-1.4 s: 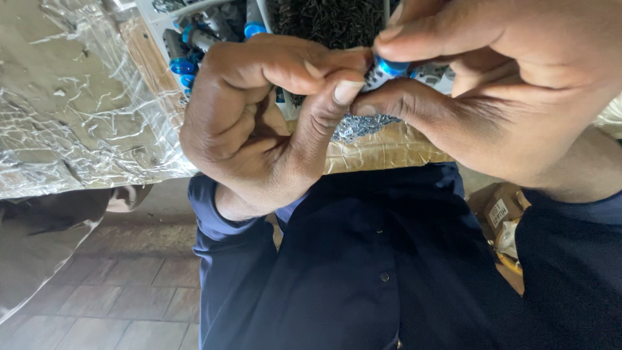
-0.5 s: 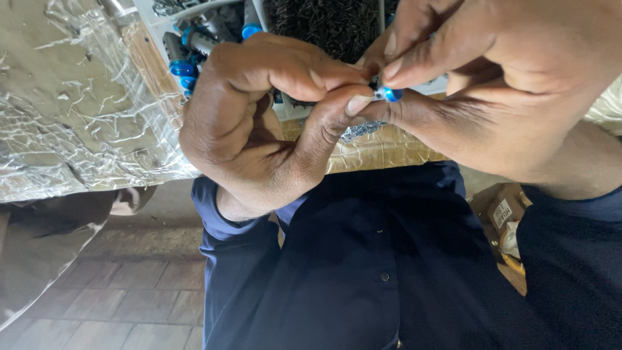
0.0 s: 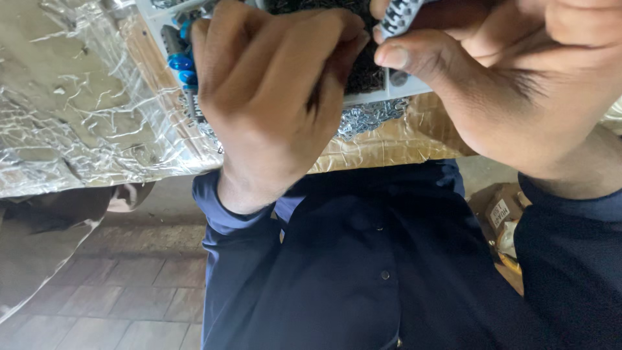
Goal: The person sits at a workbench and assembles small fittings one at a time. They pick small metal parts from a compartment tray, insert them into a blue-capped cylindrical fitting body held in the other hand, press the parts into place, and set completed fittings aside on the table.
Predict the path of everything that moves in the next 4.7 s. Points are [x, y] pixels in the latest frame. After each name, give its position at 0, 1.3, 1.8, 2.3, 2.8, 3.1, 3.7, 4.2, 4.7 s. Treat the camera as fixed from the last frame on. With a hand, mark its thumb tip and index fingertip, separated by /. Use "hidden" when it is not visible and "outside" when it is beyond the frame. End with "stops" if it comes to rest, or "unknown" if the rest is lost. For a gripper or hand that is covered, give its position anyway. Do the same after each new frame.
blue-capped cylindrical fitting: [399, 14] [389, 40] [390, 49] [389, 62] [379, 65] [390, 34] [394, 28] [391, 40] [373, 54]
left hand: [347, 33]/[344, 20] [361, 59]/[326, 44] [337, 74]/[297, 50] [339, 86]/[288, 64] [370, 88]/[303, 60] [345, 42]/[335, 23] [355, 36]/[343, 16] [353, 65]/[316, 43] [357, 60]/[318, 40]
right hand: [410, 52]/[418, 40] [394, 62]/[407, 16] [385, 75]/[405, 12] [385, 88]/[411, 28] [385, 82]/[400, 37] [386, 64]/[406, 12] [388, 58]/[417, 5] [394, 70]/[409, 16] [388, 64]/[387, 38]

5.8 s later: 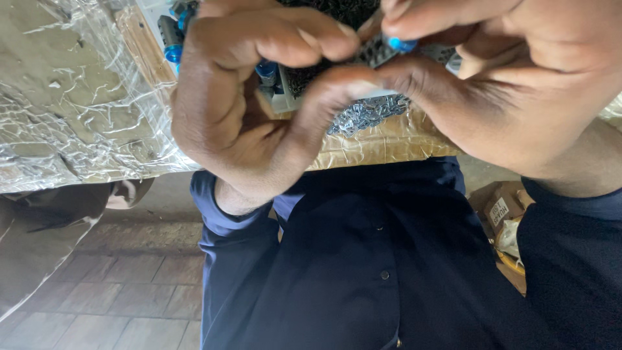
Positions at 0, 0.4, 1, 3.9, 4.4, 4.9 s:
blue-capped cylindrical fitting: [389, 48] [392, 12] [392, 15] [455, 180] [443, 179] outside
left hand: [358, 58]/[305, 39] [357, 43]/[349, 15] [363, 40]/[341, 20] unknown
right hand: [391, 69]/[406, 23] [416, 44]/[438, 25] [404, 50]/[415, 20] [451, 189]/[466, 178] [443, 190]/[453, 177] [616, 187]/outside

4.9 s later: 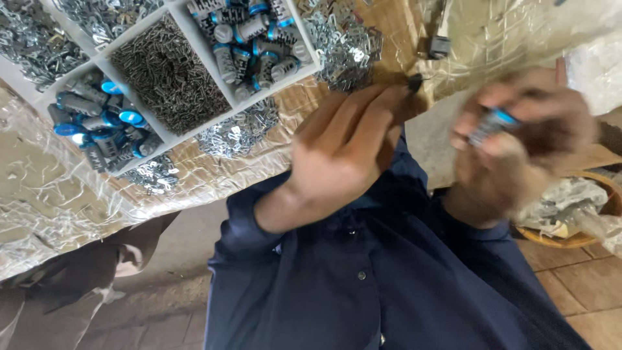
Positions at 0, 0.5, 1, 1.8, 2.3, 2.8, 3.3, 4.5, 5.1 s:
blue-capped cylindrical fitting: [491, 126] [430, 129] [390, 171] [358, 188] [327, 191] [316, 200] [328, 198] [317, 189] [345, 190]
black-headed keys on a ring: [428, 64] [399, 89] stops
left hand: [391, 117]/[401, 89] [304, 166]/[306, 158] [326, 151]/[313, 117] [303, 182]/[304, 172] [311, 196]/[304, 192] [309, 212]/[300, 206] [316, 204]/[303, 189] [307, 188]/[296, 189] [305, 167]/[288, 146]
right hand: [486, 133]/[513, 110] [425, 147]/[441, 110] [384, 189]/[390, 157] [359, 210]/[360, 176] [328, 205]/[321, 178] [322, 216]/[310, 190] [332, 212]/[322, 183] [325, 202]/[317, 174] [348, 208]/[342, 173]

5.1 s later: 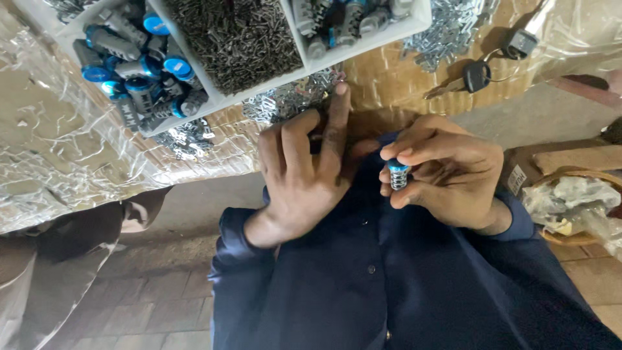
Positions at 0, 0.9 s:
blue-capped cylindrical fitting: [398, 175] [324, 219]
left hand: [351, 144]/[340, 118] [312, 218]/[294, 190]
right hand: [396, 194]/[398, 155] [337, 231]/[322, 206]

